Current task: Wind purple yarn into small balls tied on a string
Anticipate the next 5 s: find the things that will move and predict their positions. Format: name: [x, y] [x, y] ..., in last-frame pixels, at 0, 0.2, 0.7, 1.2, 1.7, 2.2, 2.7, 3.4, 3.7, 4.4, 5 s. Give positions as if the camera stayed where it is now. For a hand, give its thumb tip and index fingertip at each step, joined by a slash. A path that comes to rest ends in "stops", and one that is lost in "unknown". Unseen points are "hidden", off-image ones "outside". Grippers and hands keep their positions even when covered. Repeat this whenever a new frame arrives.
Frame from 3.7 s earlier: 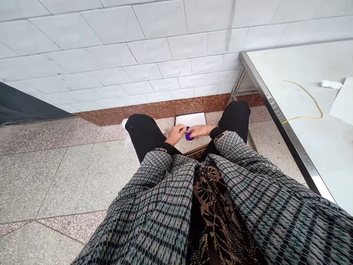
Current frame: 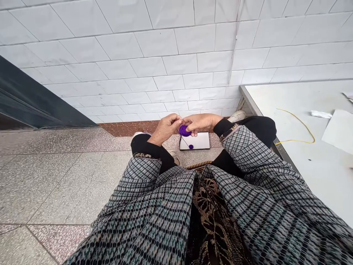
purple yarn ball: [185, 130] [184, 125] [186, 130] [190, 119] [188, 114] [187, 128] [187, 117] [189, 123] [187, 129] [188, 129] [189, 117]
left hand: [181, 121]/[180, 124] [179, 118]/[180, 121] [179, 120]/[179, 124] [188, 128]/[188, 133] [191, 133]/[190, 137] [181, 123]/[182, 126] [190, 130]/[190, 135] [185, 130]/[186, 133] [181, 124]/[182, 126] [182, 125]/[184, 127] [192, 134]/[191, 139]
right hand: [186, 134]/[183, 130] [183, 126]/[182, 123] [189, 133]/[184, 128] [189, 123]/[189, 117] [187, 114]/[188, 111] [189, 132]/[187, 126] [186, 119]/[185, 116] [190, 127]/[186, 123] [191, 133]/[185, 129] [189, 133]/[186, 130] [188, 119]/[190, 115]

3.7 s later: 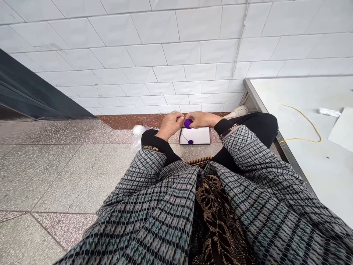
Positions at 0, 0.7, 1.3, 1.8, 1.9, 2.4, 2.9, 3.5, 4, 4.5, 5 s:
purple yarn ball: [188, 123] [189, 123] [190, 111] [187, 107] [189, 103] [185, 121] [188, 120] [188, 110] [182, 124] [186, 105] [188, 119]
left hand: [182, 118]/[183, 120] [183, 119]/[185, 122] [193, 129]/[192, 133] [185, 122]/[186, 126] [191, 129]/[192, 133] [176, 117]/[179, 119] [180, 118]/[181, 121] [191, 129]/[190, 134] [177, 116]/[179, 118] [192, 132]/[192, 135] [178, 122]/[178, 125]
right hand: [192, 128]/[186, 123] [190, 127]/[187, 125] [190, 113]/[191, 109] [186, 110]/[186, 106] [188, 106]/[190, 103] [187, 125]/[182, 119] [188, 125]/[187, 119] [187, 114]/[189, 107] [184, 129]/[181, 126] [185, 105]/[186, 105] [190, 124]/[186, 120]

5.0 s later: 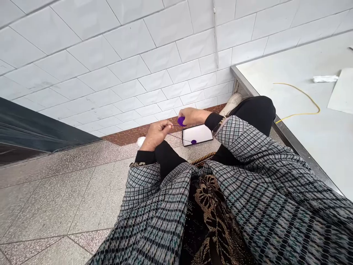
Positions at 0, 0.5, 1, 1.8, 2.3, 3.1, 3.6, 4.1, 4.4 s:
purple yarn ball: [181, 121] [173, 114] [175, 115] [175, 128] [169, 113] [168, 120] [171, 110] [179, 122] [172, 104]
left hand: [172, 126]/[173, 128] [181, 124]/[182, 127] [184, 126]/[185, 129] [187, 143]/[188, 146] [166, 121]/[162, 107] [170, 126]/[165, 111] [180, 122]/[182, 118] [172, 122]/[175, 123] [172, 118]/[175, 119]
right hand: [185, 124]/[181, 121] [175, 118]/[172, 112] [180, 116]/[179, 115] [173, 129]/[168, 129] [167, 113]/[160, 106] [172, 125]/[168, 120] [170, 111]/[171, 109] [180, 126]/[177, 121] [170, 107]/[170, 103]

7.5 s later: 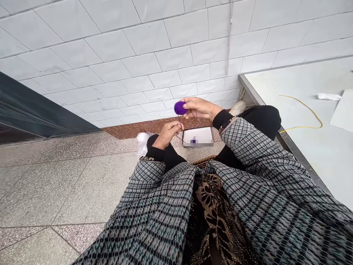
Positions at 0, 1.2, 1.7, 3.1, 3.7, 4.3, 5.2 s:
purple yarn ball: [180, 108] [185, 123] [186, 111] [186, 129] [186, 118] [181, 120] [186, 126]
left hand: [182, 126]/[182, 130] [177, 119]/[178, 122] [187, 124]/[188, 128] [179, 120]/[180, 124] [182, 123]/[184, 126] [178, 119]/[179, 122] [179, 119]/[180, 122]
right hand: [179, 109]/[179, 106] [187, 126]/[183, 121] [185, 116]/[185, 109] [190, 131]/[184, 127] [188, 124]/[184, 119] [181, 121]/[179, 118] [189, 130]/[184, 127]

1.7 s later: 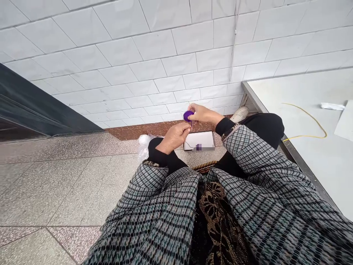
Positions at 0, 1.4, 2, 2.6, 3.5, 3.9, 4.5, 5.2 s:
purple yarn ball: [189, 116] [188, 134] [189, 122] [183, 124] [188, 131] [189, 114] [189, 120] [188, 113]
left hand: [189, 129]/[190, 133] [181, 124]/[183, 128] [184, 127]/[186, 130] [180, 123]/[182, 126] [182, 123]/[183, 126] [192, 132]/[192, 136] [190, 129]/[191, 132] [190, 128]/[190, 133]
right hand: [188, 120]/[187, 113] [192, 136]/[187, 131] [190, 128]/[186, 124] [183, 125]/[182, 122] [191, 134]/[186, 131] [186, 117]/[188, 113] [190, 125]/[189, 118] [188, 119]/[186, 113]

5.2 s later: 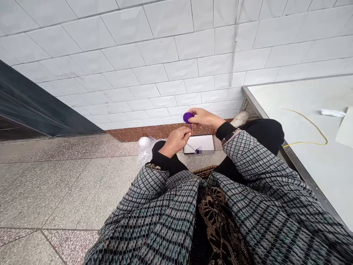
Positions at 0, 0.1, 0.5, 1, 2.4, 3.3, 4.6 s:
purple yarn ball: [189, 118] [190, 123] [187, 113] [190, 115] [187, 113] [188, 117] [185, 132]
left hand: [190, 133]/[190, 138] [187, 130]/[188, 134] [185, 128]/[187, 132] [189, 131]/[187, 137] [193, 135]/[193, 140] [192, 135]/[192, 140] [180, 126]/[181, 129]
right hand: [189, 123]/[186, 118] [191, 128]/[189, 124] [186, 116]/[186, 112] [189, 120]/[188, 112] [185, 115]/[189, 110] [188, 121]/[187, 113] [185, 136]/[183, 130]

